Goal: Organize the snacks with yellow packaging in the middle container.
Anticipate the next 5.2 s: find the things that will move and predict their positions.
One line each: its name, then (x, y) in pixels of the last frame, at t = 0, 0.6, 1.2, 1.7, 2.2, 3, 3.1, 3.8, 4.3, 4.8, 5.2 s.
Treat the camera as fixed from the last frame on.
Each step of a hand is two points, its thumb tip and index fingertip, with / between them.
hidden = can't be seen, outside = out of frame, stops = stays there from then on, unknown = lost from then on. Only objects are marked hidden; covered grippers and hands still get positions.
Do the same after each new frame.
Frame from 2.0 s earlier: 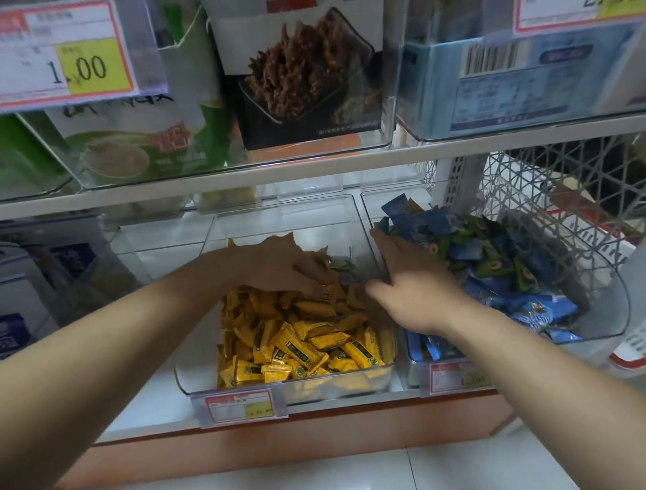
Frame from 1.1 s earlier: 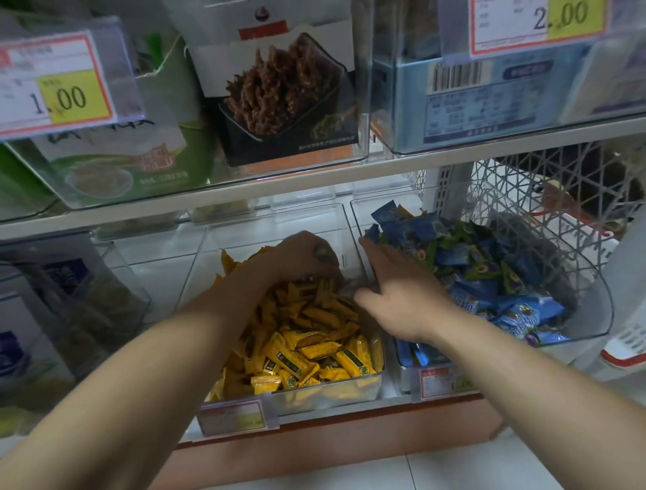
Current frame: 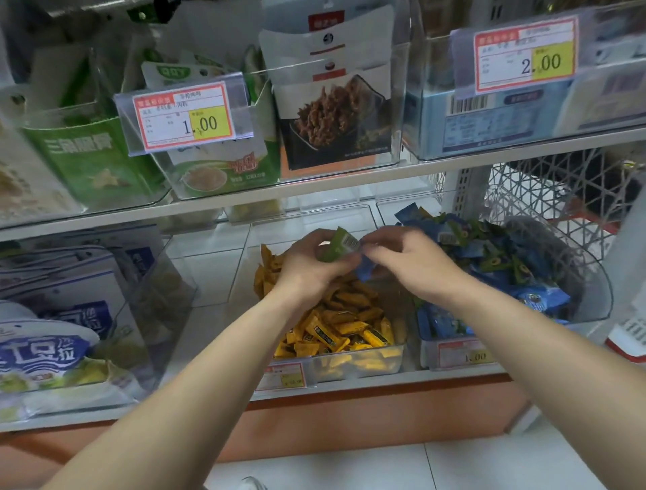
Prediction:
pile of yellow snack packets: (333, 318) (333, 318) (333, 318) (333, 318) (319, 317) (325, 311) (318, 311) (317, 314) (309, 304) (342, 298) (336, 307)
green and blue snack packet: (346, 250) (434, 243) hidden hidden hidden hidden hidden hidden hidden hidden hidden
green and blue snack packet: (351, 266) (357, 266) (381, 238) hidden hidden hidden hidden hidden hidden hidden hidden
small blue snack packet: hidden hidden hidden hidden hidden (264, 301) (264, 301) (320, 262) (366, 229) hidden hidden
left hand: (360, 256)/(349, 239) (357, 269)/(358, 256) (342, 249)/(340, 240) (243, 284)/(236, 267) (241, 282)/(246, 273) (244, 287)/(251, 271) (243, 288)/(247, 270) (246, 286)/(250, 267) (261, 273)/(261, 247) (351, 306)/(334, 268) (332, 281)/(292, 273)
right hand: (366, 248)/(356, 252) (435, 237)/(434, 236) (382, 242)/(376, 228) (338, 260)/(341, 252) (254, 302)/(260, 281) (298, 279)/(310, 269) (261, 286)/(272, 288) (280, 297)/(273, 299) (384, 226)/(377, 221) (363, 249)/(362, 234) (312, 253)/(345, 236)

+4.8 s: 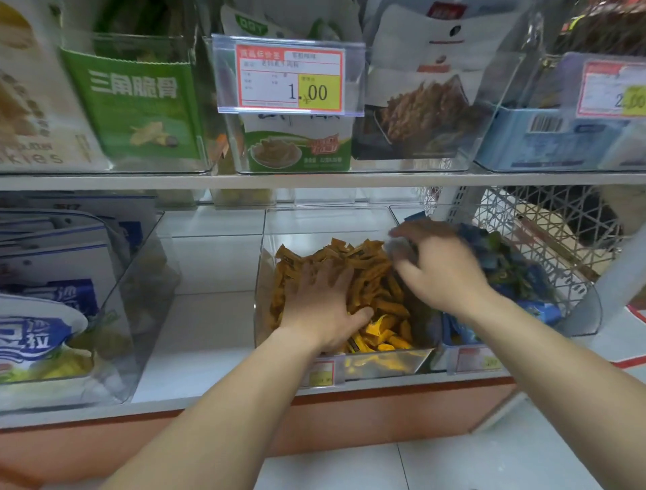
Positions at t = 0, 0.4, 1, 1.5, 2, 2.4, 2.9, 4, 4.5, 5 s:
pile of yellow snack packets: (361, 298) (347, 306) (347, 300) (343, 288) (344, 295) (348, 308) (334, 307) (335, 300) (330, 307) (324, 314)
left hand: (372, 307)/(350, 266) (350, 279)/(298, 267) (336, 261)/(325, 273) (327, 234)/(329, 243) (344, 246)/(339, 239) (340, 299)/(333, 276) (275, 285)/(268, 248) (266, 283)/(260, 250) stops
right hand: (395, 250)/(390, 235) (326, 249)/(354, 235) (320, 247)/(339, 261) (328, 224)/(327, 240) (351, 223)/(344, 217) (314, 282)/(316, 299) (285, 286)/(287, 273) (316, 261)/(322, 234) (277, 312)/(298, 290) (279, 320)/(292, 293)

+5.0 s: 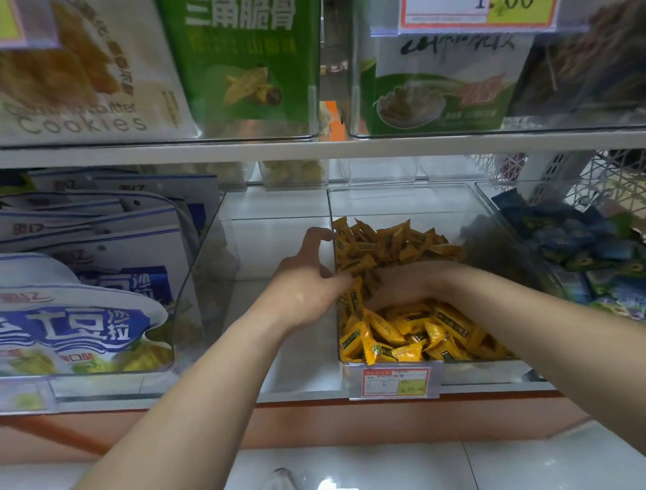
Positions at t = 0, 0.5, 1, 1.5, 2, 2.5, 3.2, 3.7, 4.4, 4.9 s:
pile of yellow snack packets: (404, 308) (396, 297) (394, 302) (403, 301) (394, 307) (414, 304) (398, 305) (411, 307) (460, 295) (423, 301)
green and blue snack packet: hidden hidden hidden hidden hidden hidden hidden (385, 244) (583, 239) hidden
left hand: (350, 270)/(336, 234) (328, 262)/(320, 235) (342, 263)/(323, 234) (339, 264)/(324, 236) (337, 264)/(325, 235) (333, 268)/(324, 235) (334, 265)/(326, 234) (339, 265)/(327, 231) (471, 274)/(454, 250) (477, 273)/(461, 248)
right hand: (354, 313)/(360, 282) (367, 252)/(367, 239) (331, 263)/(326, 242) (381, 278)/(395, 273) (334, 286)/(331, 270) (386, 282)/(412, 282) (366, 260)/(375, 254) (375, 222)/(379, 230) (584, 238)/(575, 237) (524, 278)/(514, 229)

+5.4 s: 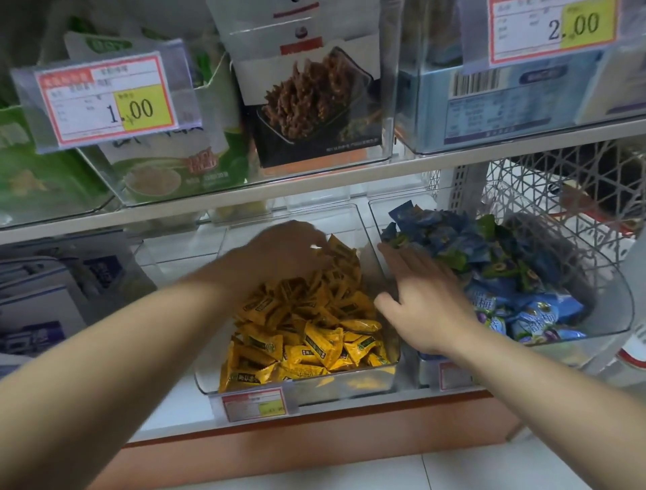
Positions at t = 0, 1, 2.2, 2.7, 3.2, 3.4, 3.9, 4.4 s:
pile of yellow snack packets: (303, 318) (319, 322) (306, 323) (304, 322) (307, 322) (303, 318) (301, 320) (292, 305)
left hand: (338, 260)/(330, 252) (369, 288)/(364, 267) (320, 285)/(317, 279) (338, 311)/(308, 285) (329, 291)/(316, 299) (322, 296)/(304, 309) (300, 271)/(299, 288) (263, 247)/(287, 257)
right hand: (379, 292)/(380, 243) (381, 291)/(379, 243) (381, 288)/(381, 242) (382, 291)/(381, 244) (330, 274)/(335, 271) (331, 287)/(329, 298) (313, 268)/(304, 281) (305, 233)/(292, 250)

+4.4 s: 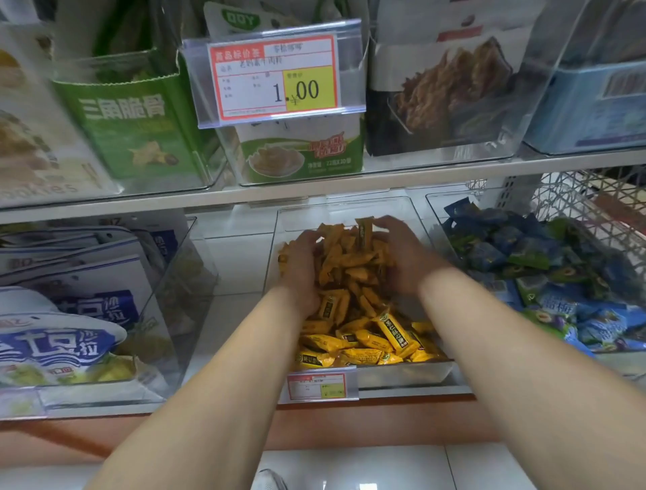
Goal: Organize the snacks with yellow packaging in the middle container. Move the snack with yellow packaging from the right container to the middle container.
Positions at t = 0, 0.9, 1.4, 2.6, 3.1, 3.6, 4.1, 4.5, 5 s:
pile of yellow snack packets: (351, 293) (337, 297) (348, 309) (344, 312) (368, 295) (378, 291) (382, 308) (368, 287) (358, 308)
left hand: (325, 234)/(350, 245) (301, 263)/(319, 245) (300, 290)/(291, 240) (326, 281)/(326, 264) (445, 328)/(435, 284) (424, 338)/(418, 295) (378, 311)/(366, 289) (440, 327)/(421, 284) (377, 320)/(381, 291)
right hand: (367, 222)/(353, 238) (298, 341)/(294, 314) (308, 294)/(304, 282) (370, 300)/(361, 277) (462, 300)/(480, 252) (468, 306)/(458, 249) (460, 304)/(455, 249) (463, 304)/(456, 250) (456, 307)/(452, 250)

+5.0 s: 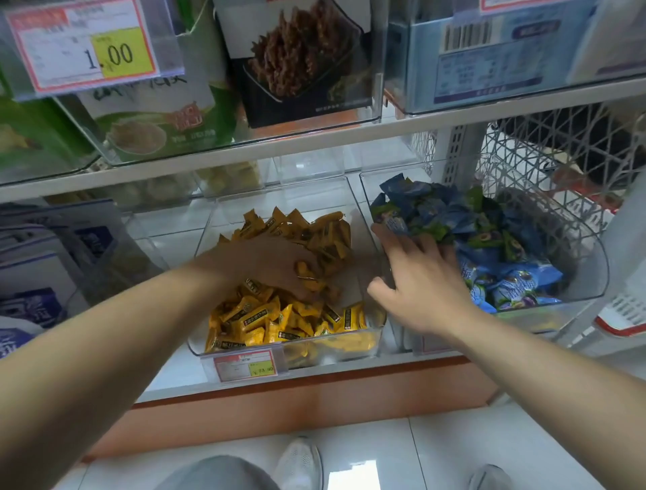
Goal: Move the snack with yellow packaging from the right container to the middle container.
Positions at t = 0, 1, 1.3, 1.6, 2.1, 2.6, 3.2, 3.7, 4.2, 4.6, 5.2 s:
yellow snack packet with black label: hidden hidden hidden hidden hidden (496, 319) (496, 319) (496, 319) (478, 293) (466, 236) (453, 237)
yellow snack packet with black label: hidden hidden hidden hidden hidden hidden hidden hidden hidden (503, 271) (506, 249)
left hand: (314, 300)/(323, 272) (419, 240)/(415, 229) (492, 292)/(462, 266) (471, 287)/(468, 242) (467, 288)/(467, 284) (468, 281)/(462, 280) (506, 360)/(507, 299) (513, 355)/(513, 310) (522, 328)/(521, 299) (505, 244)/(509, 229) (501, 251)/(493, 228)
right hand: (374, 278)/(375, 224) (473, 263)/(465, 238) (496, 288)/(494, 265) (512, 296)/(502, 300) (497, 297)/(488, 291) (528, 267)/(503, 258) (553, 313)/(527, 305) (560, 325)/(536, 315) (532, 325)/(506, 304) (516, 241)/(494, 224) (485, 263)/(503, 238)

